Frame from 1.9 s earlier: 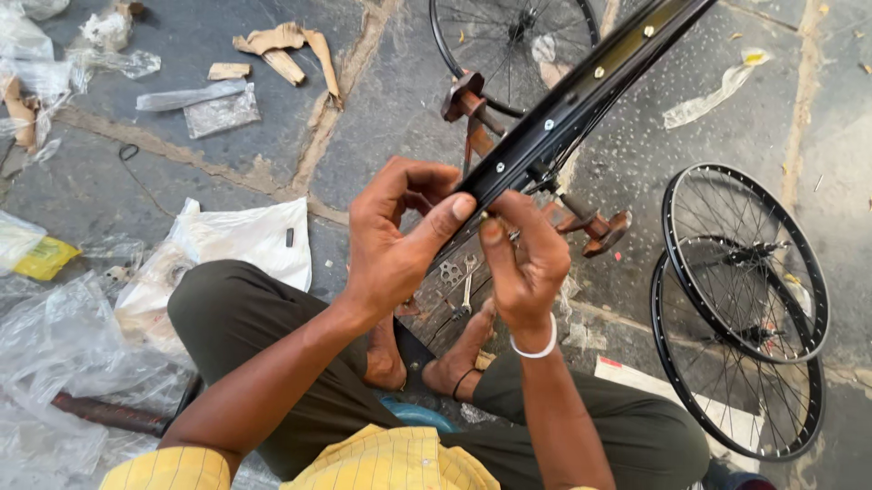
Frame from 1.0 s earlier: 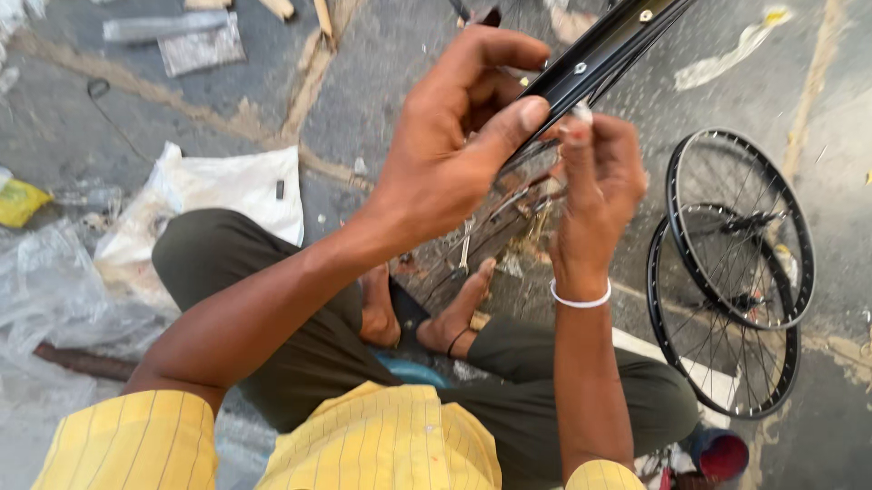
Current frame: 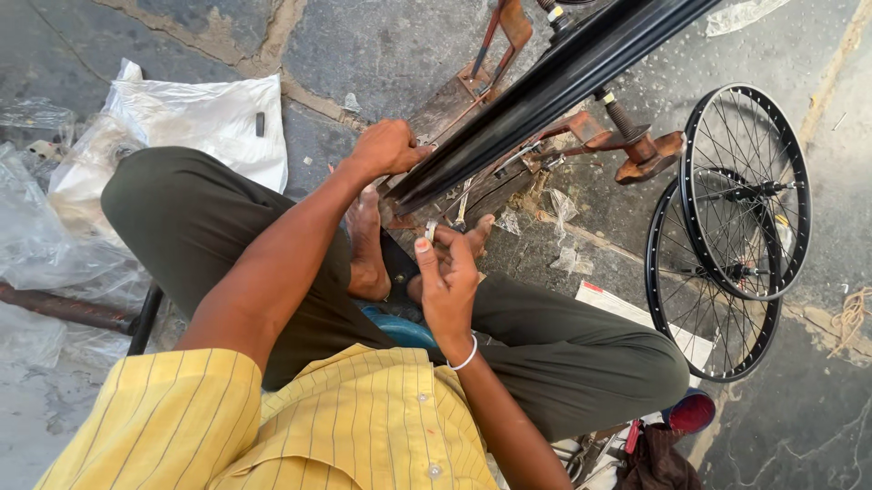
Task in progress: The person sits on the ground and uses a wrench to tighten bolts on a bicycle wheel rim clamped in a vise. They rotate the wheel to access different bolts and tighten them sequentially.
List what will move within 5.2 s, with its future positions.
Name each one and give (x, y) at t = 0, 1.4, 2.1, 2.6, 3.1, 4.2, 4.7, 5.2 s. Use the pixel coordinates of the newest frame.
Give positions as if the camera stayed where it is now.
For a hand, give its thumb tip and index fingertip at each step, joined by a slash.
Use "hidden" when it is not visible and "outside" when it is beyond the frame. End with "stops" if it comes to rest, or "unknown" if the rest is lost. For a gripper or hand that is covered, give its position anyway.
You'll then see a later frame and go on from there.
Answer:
black spoked bicycle wheel: (559, 82) (559, 82) (609, 92) (637, 116) (636, 86) (646, 87) (661, 74) (657, 94)
small round silver spoke wrench: (431, 233) (435, 226) (503, 190) (540, 191) (576, 191) (550, 186) (592, 160) (630, 136)
left hand: (429, 153)/(406, 156) (429, 156)/(413, 155) (481, 223)/(465, 146) (535, 230)/(560, 153) (551, 198)/(491, 109) (541, 211)/(533, 119) (550, 220)/(544, 128) (565, 176)/(551, 53)
right hand: (420, 243)/(428, 235) (413, 229)/(423, 224) (491, 200)/(492, 134) (498, 212)/(552, 174) (551, 176)/(535, 117) (550, 182)/(551, 93) (544, 138)/(582, 108) (627, 155)/(644, 134)

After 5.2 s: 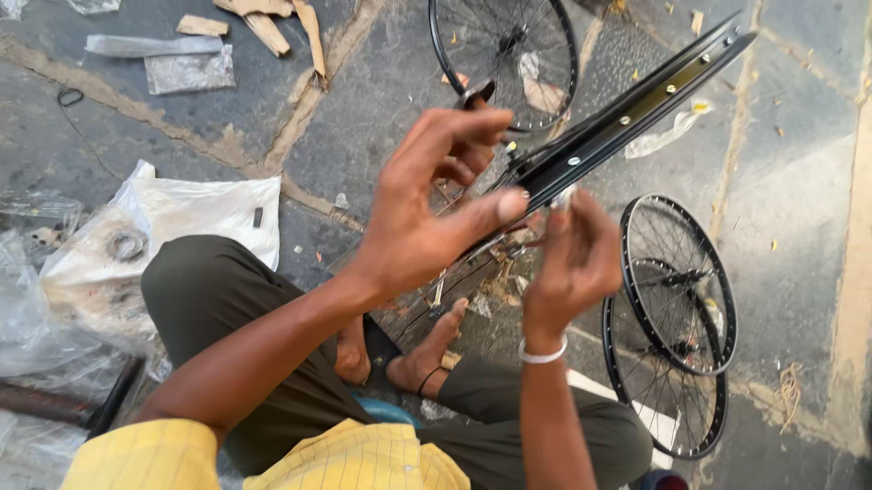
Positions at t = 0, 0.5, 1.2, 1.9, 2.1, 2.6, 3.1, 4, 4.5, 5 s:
small round silver spoke wrench: (563, 199) (510, 253) hidden hidden hidden hidden (557, 193) hidden hidden (549, 204)
left hand: (520, 215)/(507, 135) (511, 242)/(507, 172) (521, 250)/(518, 165) (505, 248)/(506, 184) (502, 252)/(501, 192) (507, 247)/(502, 156) (526, 229)/(526, 161) (501, 259)/(517, 198) (532, 235)/(504, 173) (538, 240)/(538, 175)
right hand: (562, 211)/(573, 198) (533, 205)/(538, 159) (529, 207)/(545, 191) (497, 218)/(522, 167) (502, 231)/(504, 172) (506, 192)/(540, 188) (574, 185)/(558, 178) (495, 227)/(519, 208) (530, 199)/(534, 163) (540, 216)/(565, 201)

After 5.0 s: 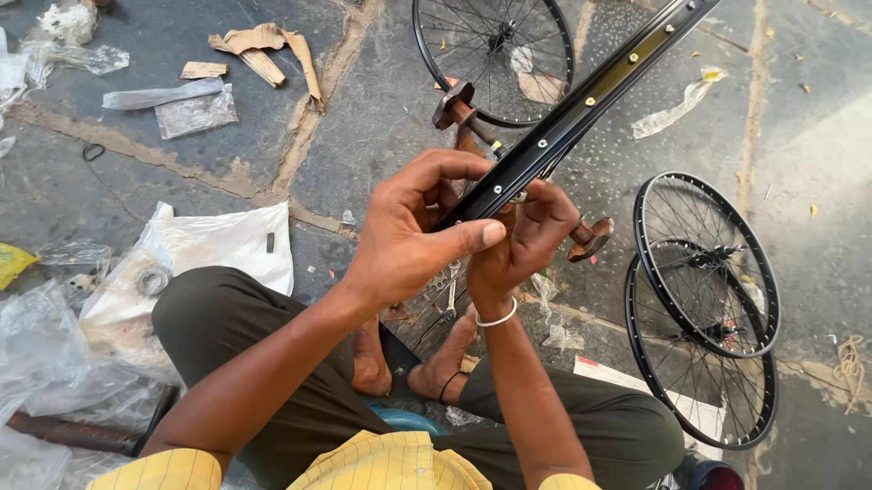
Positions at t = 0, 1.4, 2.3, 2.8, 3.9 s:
black spoked bicycle wheel: (545, 147) (540, 164) (526, 159) (510, 186) (484, 178)
small round silver spoke wrench: (518, 197) hidden hidden hidden (444, 278)
left hand: (499, 231)/(492, 172) (463, 269)/(456, 216) (477, 245)/(457, 202) (500, 231)/(489, 173) (404, 240)/(385, 245)
right hand: (509, 210)/(534, 192) (461, 240)/(489, 226) (473, 215)/(492, 200) (523, 213)/(528, 209) (437, 284)/(448, 278)

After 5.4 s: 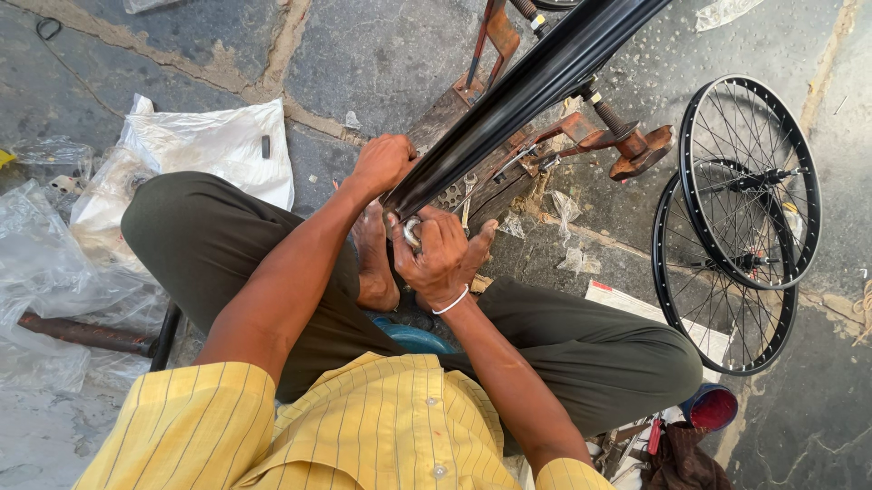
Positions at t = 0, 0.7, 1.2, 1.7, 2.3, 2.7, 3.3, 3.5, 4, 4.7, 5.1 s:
black spoked bicycle wheel: (531, 84) (544, 79) (598, 55) (610, 65) (628, 47) (617, 50) (520, 105) (520, 105) (502, 111) (505, 113) (554, 102)
small round silver spoke wrench: (413, 233) (480, 194) (506, 191) (536, 176) (574, 156) hidden hidden hidden hidden hidden hidden
left hand: (430, 158)/(409, 165) (405, 157)/(390, 180) (492, 211)/(492, 136) (532, 199)/(535, 114) (556, 176)/(538, 93) (584, 158)/(587, 16) (331, 138)/(350, 148) (365, 189)/(372, 192) (400, 234)/(389, 207) (419, 233)/(403, 227) (557, 171)/(540, 77)
right hand: (394, 219)/(419, 233) (460, 208)/(480, 191) (494, 194)/(493, 118) (508, 167)/(555, 149) (541, 126)/(583, 122) (591, 129)/(611, 100) (462, 195)/(480, 225) (455, 190)/(477, 226) (450, 191)/(475, 227) (450, 193)/(473, 229) (462, 201)/(472, 214)

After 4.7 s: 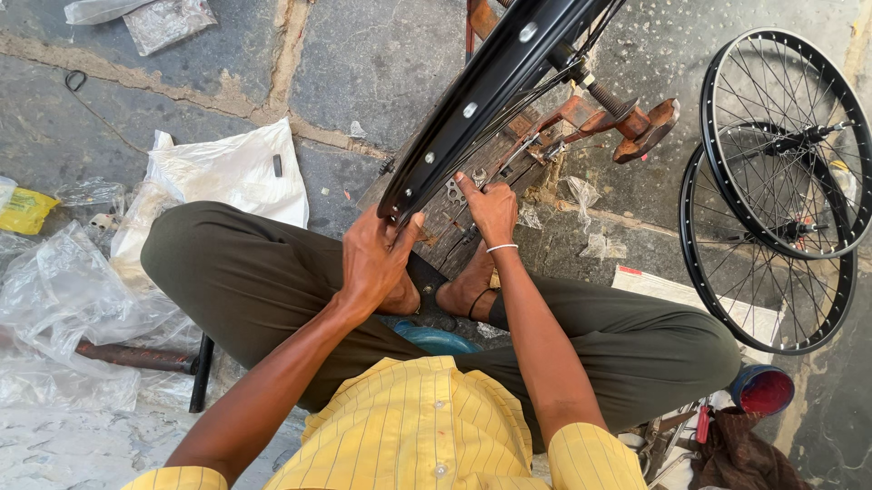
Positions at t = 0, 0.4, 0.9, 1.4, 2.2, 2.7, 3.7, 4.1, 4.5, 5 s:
black spoked bicycle wheel: (490, 84) (519, 60) (497, 87) (517, 58) (564, 11) (555, 28) (492, 92) (490, 87) stops
left hand: (421, 218)/(405, 215) (512, 128)/(474, 32) (412, 229)/(398, 211) (397, 235)/(371, 179) (462, 195)/(435, 118) (495, 150)/(478, 19) (380, 198)/(383, 199) (406, 220)/(395, 198) (418, 221)/(403, 198) (421, 219)/(405, 209)
right hand: (457, 176)/(485, 210) (470, 183)/(483, 195) (454, 178)/(481, 213) (444, 220)/(452, 204) (431, 152)/(475, 123) (519, 119)/(534, 82) (447, 196)/(454, 186) stops

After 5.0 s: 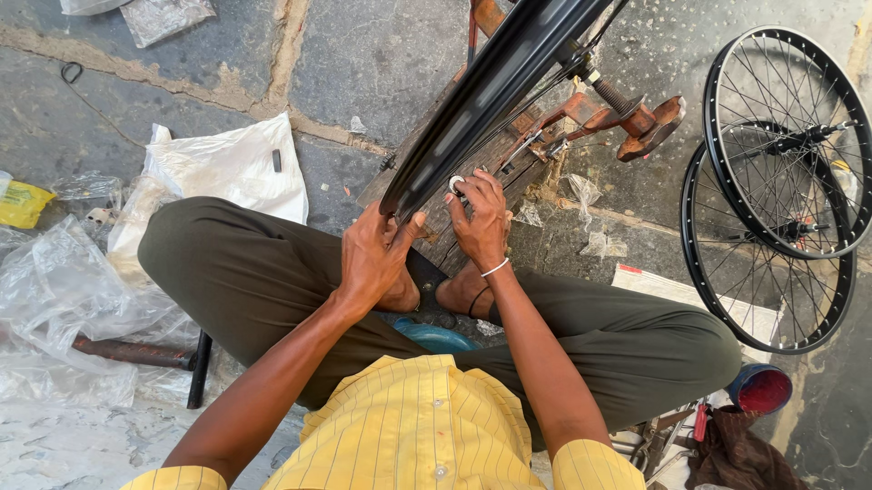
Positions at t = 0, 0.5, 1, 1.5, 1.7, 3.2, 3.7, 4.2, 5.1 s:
black spoked bicycle wheel: (493, 82) (516, 61) (488, 90) (510, 70) (517, 65) (572, 11) (513, 61) (532, 59) (606, 40)
small round silver spoke wrench: (458, 185) (456, 186) (455, 186) (450, 196) (427, 217) (610, 49) (532, 145) (479, 209) hidden
left hand: (422, 218)/(405, 208) (520, 123)/(473, 12) (416, 226)/(400, 204) (398, 229)/(371, 177) (424, 230)/(404, 167) (534, 118)/outside (379, 206)/(372, 179) (433, 208)/(403, 200) outside
right hand: (449, 197)/(457, 185) (451, 203)/(461, 186) (448, 200)/(455, 189) (443, 212)/(454, 195) (438, 209)/(449, 188) (590, 93)/(605, 70) (476, 236)/(487, 222) (599, 169)/(589, 168) (656, 110)/(649, 121)

